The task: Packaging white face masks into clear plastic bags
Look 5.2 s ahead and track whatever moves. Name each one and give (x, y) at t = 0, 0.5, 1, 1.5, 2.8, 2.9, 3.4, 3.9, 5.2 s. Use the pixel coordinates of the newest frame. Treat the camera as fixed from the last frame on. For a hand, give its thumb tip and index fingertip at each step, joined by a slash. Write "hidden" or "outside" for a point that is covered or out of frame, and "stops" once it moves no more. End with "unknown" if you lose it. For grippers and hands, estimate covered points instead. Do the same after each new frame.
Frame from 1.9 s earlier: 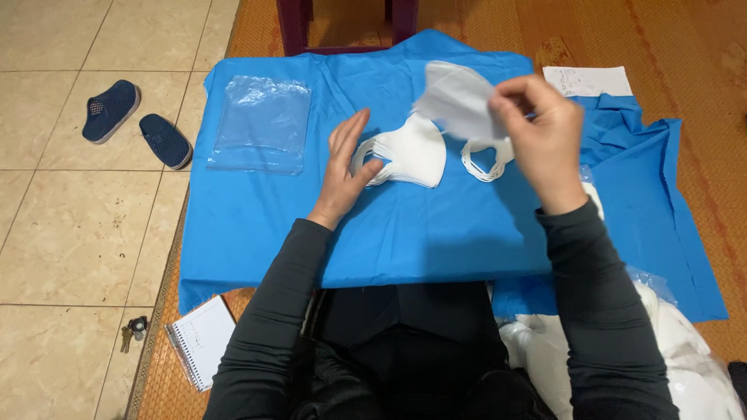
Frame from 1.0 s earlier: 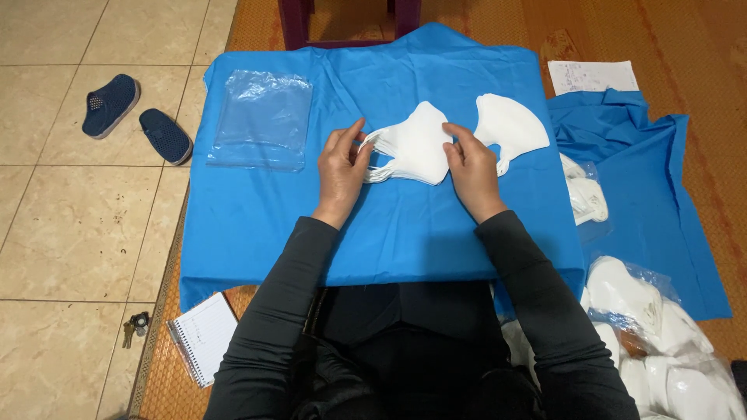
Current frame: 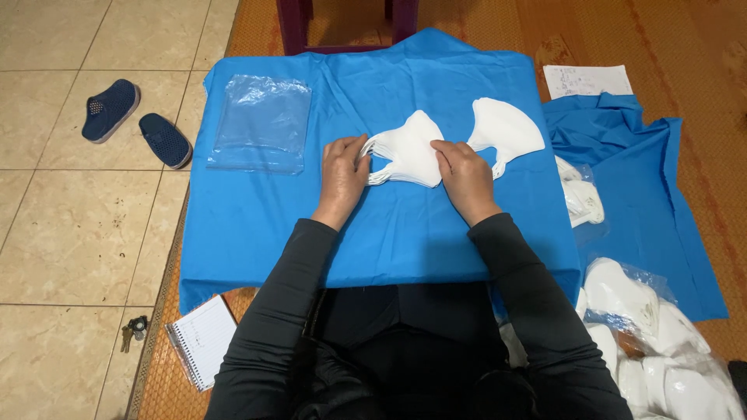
white face mask: (505, 129) (505, 129) (505, 129) (505, 129) (497, 127) (500, 126) (422, 131) (415, 143) (414, 148)
left hand: (367, 158)/(365, 136) (374, 149)/(360, 131) (374, 148)/(360, 132) (373, 149)/(361, 131) (373, 149)/(360, 131) (374, 151)/(361, 130) (385, 163)/(370, 116) (362, 147)/(360, 127) (368, 153)/(359, 127)
right hand: (441, 153)/(433, 143) (508, 131)/(511, 107) (514, 137)/(531, 106) (512, 140)/(532, 104) (526, 127)/(530, 114) (531, 119)/(535, 114) (462, 115)/(459, 109) (445, 144)/(448, 120) (468, 137)/(467, 121)

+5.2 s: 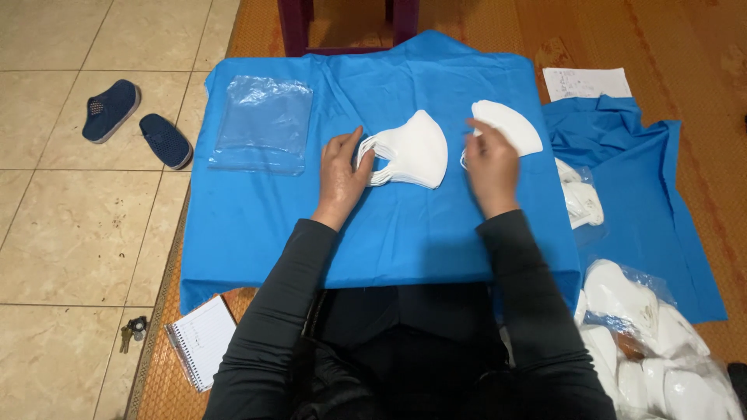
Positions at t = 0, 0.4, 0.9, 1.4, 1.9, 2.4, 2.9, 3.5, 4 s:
white face mask: (509, 126) (509, 126) (509, 126) (498, 127) (427, 128) (415, 142) (412, 147) stops
left hand: (370, 154)/(361, 128) (370, 149)/(356, 126) (370, 148)/(357, 127) (374, 149)/(361, 126) (391, 165)/(374, 114) (363, 149)/(364, 127) (366, 155)/(363, 134) (367, 161)/(363, 140) (374, 150)/(355, 128)
right hand: (470, 138)/(468, 122) (518, 136)/(533, 107) (514, 136)/(533, 107) (529, 117)/(530, 113) (466, 117)/(461, 111) (446, 142)/(449, 118) (439, 148)/(434, 132) (440, 151)/(432, 140) (466, 135)/(464, 116)

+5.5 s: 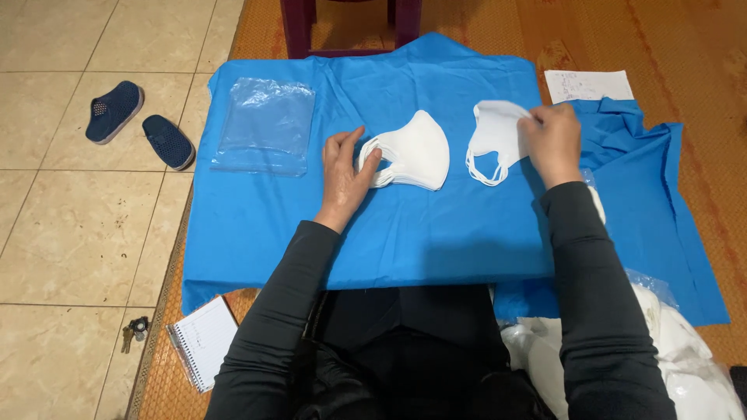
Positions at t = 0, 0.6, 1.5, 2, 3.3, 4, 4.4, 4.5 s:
white face mask: (500, 131) (428, 137) (415, 150) stops
left hand: (380, 152)/(363, 129) (396, 169)/(368, 111) (364, 153)/(363, 128) (371, 162)/(369, 138) (369, 148)/(360, 128) stops
right hand: (525, 122)/(530, 117) (465, 136)/(458, 125) (444, 155)/(442, 136) (444, 154)/(437, 142) (511, 144)/(531, 106) (508, 141)/(529, 119) stops

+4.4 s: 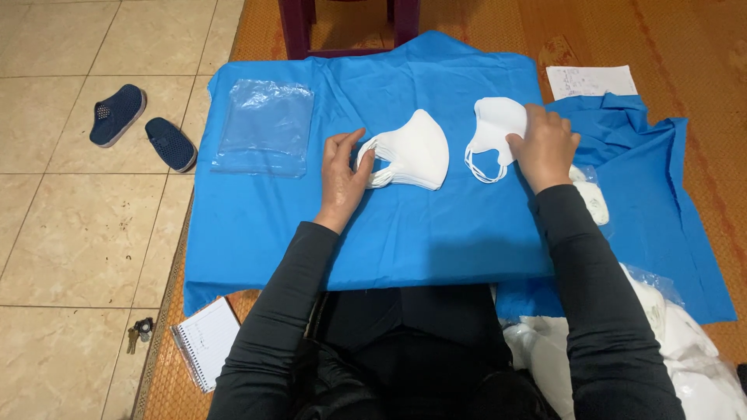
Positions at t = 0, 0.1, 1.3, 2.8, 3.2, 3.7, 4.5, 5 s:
white face mask: (498, 124) (499, 124) (437, 136) (417, 148) (417, 148) (417, 148) hidden hidden
white face mask: hidden hidden hidden (494, 130) (494, 130) (498, 133) (413, 128) (415, 143)
left hand: (371, 151)/(363, 130) (371, 151)/(363, 130) (379, 173)/(375, 118) (376, 151)/(359, 132) (370, 148)/(361, 130) (371, 154)/(364, 134) (382, 158)/(363, 114) (365, 148)/(357, 121)
right hand: (511, 138)/(530, 111) (512, 138)/(530, 111) (476, 124)/(474, 112) (493, 129)/(487, 113) (524, 138)/(533, 108) (521, 135)/(521, 128) (444, 118)/(433, 100) (448, 143)/(441, 127)

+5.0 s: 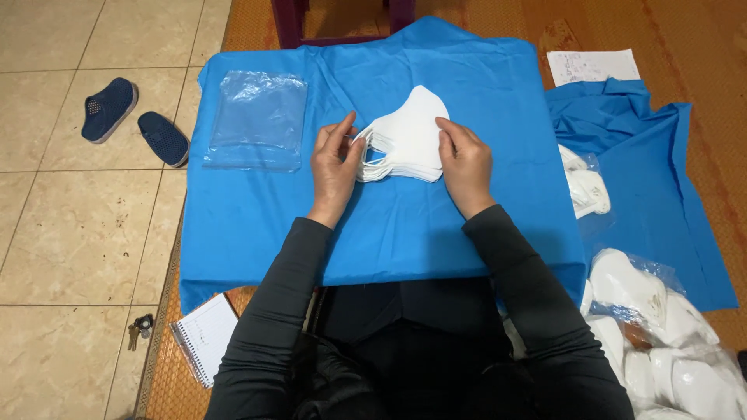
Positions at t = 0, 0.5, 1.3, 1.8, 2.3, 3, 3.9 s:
stack of white face masks: (411, 148) (411, 148) (418, 143) (424, 144) (417, 184) (425, 181) (428, 178)
left hand: (361, 140)/(351, 112) (366, 136)/(346, 112) (419, 146)/(392, 129) (417, 154)/(399, 91) (397, 202)/(388, 167) (404, 204)/(398, 162) (408, 203)/(400, 166)
right hand: (446, 134)/(438, 117) (441, 145)/(456, 120) (429, 155)/(444, 130) (431, 161)/(463, 115) (423, 202)/(430, 165) (424, 204)/(443, 158) (416, 206)/(440, 155)

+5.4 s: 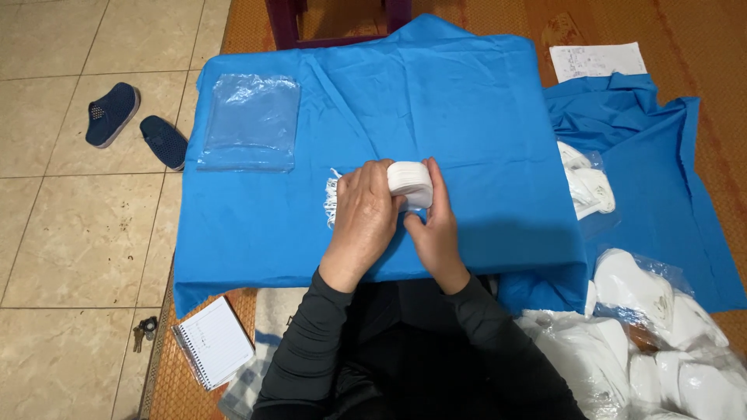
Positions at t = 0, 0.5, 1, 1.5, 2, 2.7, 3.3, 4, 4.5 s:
clear plastic bag: (250, 123) (250, 123) (250, 123) (250, 123) (256, 122) (336, 118) (395, 118) stops
left hand: (402, 200)/(393, 167) (393, 198)/(385, 167) (361, 215)/(362, 181) (368, 216)/(354, 187) (237, 152)/(225, 111) (307, 130)/(310, 121) (371, 146)/(375, 126) (383, 135)/(374, 125) (388, 133)/(362, 107)
right hand: (411, 219)/(434, 160) (404, 210)/(419, 152) (431, 173)/(428, 157) (426, 177)/(424, 167) (426, 176)/(425, 166) (425, 177)/(424, 167) (412, 172)/(412, 156) (413, 175)/(417, 132) (413, 173)/(398, 155)

